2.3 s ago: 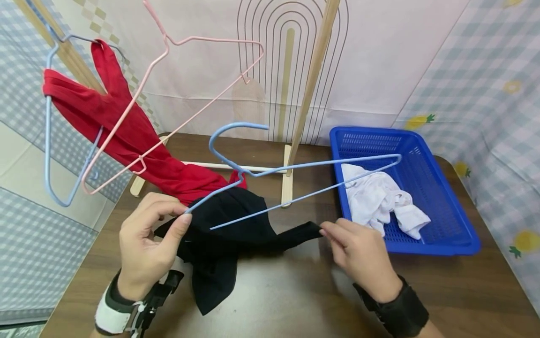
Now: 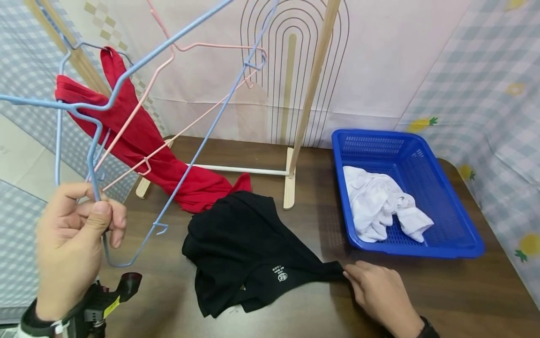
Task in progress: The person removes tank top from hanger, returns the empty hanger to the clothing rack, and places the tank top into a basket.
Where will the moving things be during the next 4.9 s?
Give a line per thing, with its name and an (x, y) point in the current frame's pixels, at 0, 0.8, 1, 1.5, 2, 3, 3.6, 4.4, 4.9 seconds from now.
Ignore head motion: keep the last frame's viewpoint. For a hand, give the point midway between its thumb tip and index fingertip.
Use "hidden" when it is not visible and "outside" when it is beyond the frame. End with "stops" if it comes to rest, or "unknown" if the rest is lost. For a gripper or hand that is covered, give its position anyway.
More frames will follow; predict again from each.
light blue hanger: (148, 117) (208, 102) (211, 90) (219, 77) (224, 80) stops
left hand: (114, 201) (153, 152) (156, 133) (165, 105) (175, 110) (168, 143) (237, 214) (233, 225) (236, 226)
right hand: (347, 275) (345, 269) (345, 268) (344, 267) (341, 261) (305, 235) (289, 222) (275, 240) (281, 242)

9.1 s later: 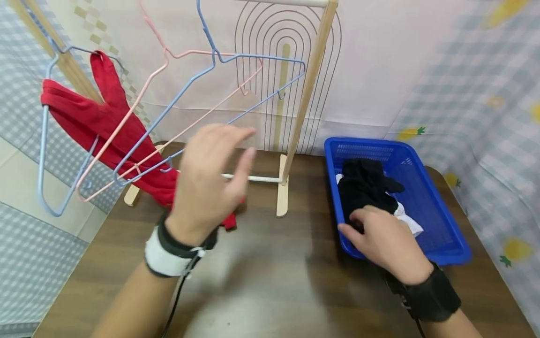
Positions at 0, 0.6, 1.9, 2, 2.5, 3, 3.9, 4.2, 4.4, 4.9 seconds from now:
light blue hanger: (73, 106) (73, 106) (54, 94) (52, 94) (60, 134) (77, 194) (111, 230) (138, 222) (160, 219) (221, 202)
red tank top: (131, 147) (131, 147) (125, 140) (124, 141) (131, 170) (142, 199) (153, 209) (170, 208) (182, 208) (216, 207)

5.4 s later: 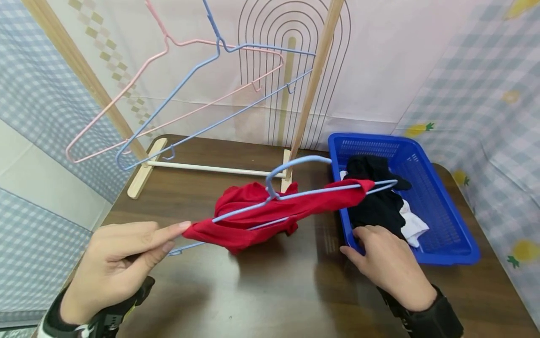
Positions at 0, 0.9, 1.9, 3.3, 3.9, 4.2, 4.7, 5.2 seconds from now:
light blue hanger: (274, 207) (290, 216) (258, 215) (256, 195) (243, 177) (241, 174) (237, 159) (229, 145)
red tank top: (257, 216) (267, 223) (266, 227) (260, 228) (255, 228) (254, 231) (253, 235) (252, 239)
left hand: (180, 237) (201, 241) (170, 243) (178, 231) (171, 223) (173, 216) (170, 207) (171, 208)
right hand: (348, 246) (375, 200) (390, 197) (368, 212) (344, 237) (334, 254) (321, 271) (313, 280)

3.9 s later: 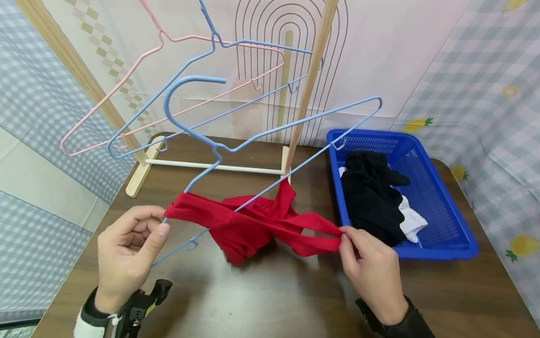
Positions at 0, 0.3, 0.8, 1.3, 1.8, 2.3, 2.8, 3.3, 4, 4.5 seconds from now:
light blue hanger: (240, 174) (238, 171) (234, 156) (226, 142) (218, 138) (210, 128) (176, 110) (167, 125) (213, 116) (237, 73)
red tank top: (253, 225) (252, 228) (251, 232) (250, 236) (251, 241) (252, 242) (254, 246) (263, 256) stops
left hand: (169, 221) (171, 214) (167, 204) (168, 206) (168, 210) (169, 214) (150, 212) (132, 219) (147, 184) (176, 116)
right hand: (343, 233) (332, 250) (320, 267) (312, 277) (317, 275) (330, 268) (336, 272) (342, 264) (340, 259) (338, 260)

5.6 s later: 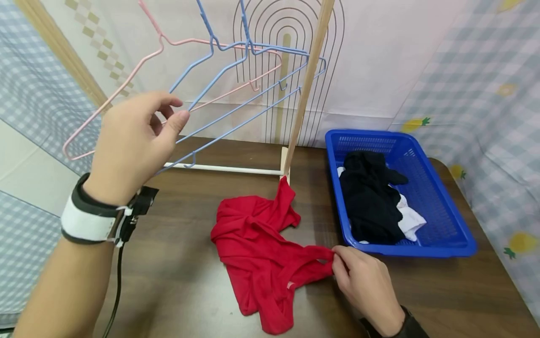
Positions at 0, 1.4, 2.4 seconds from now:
left hand: (187, 110) (253, 236) (253, 240)
right hand: (336, 255) (270, 245) (275, 248)

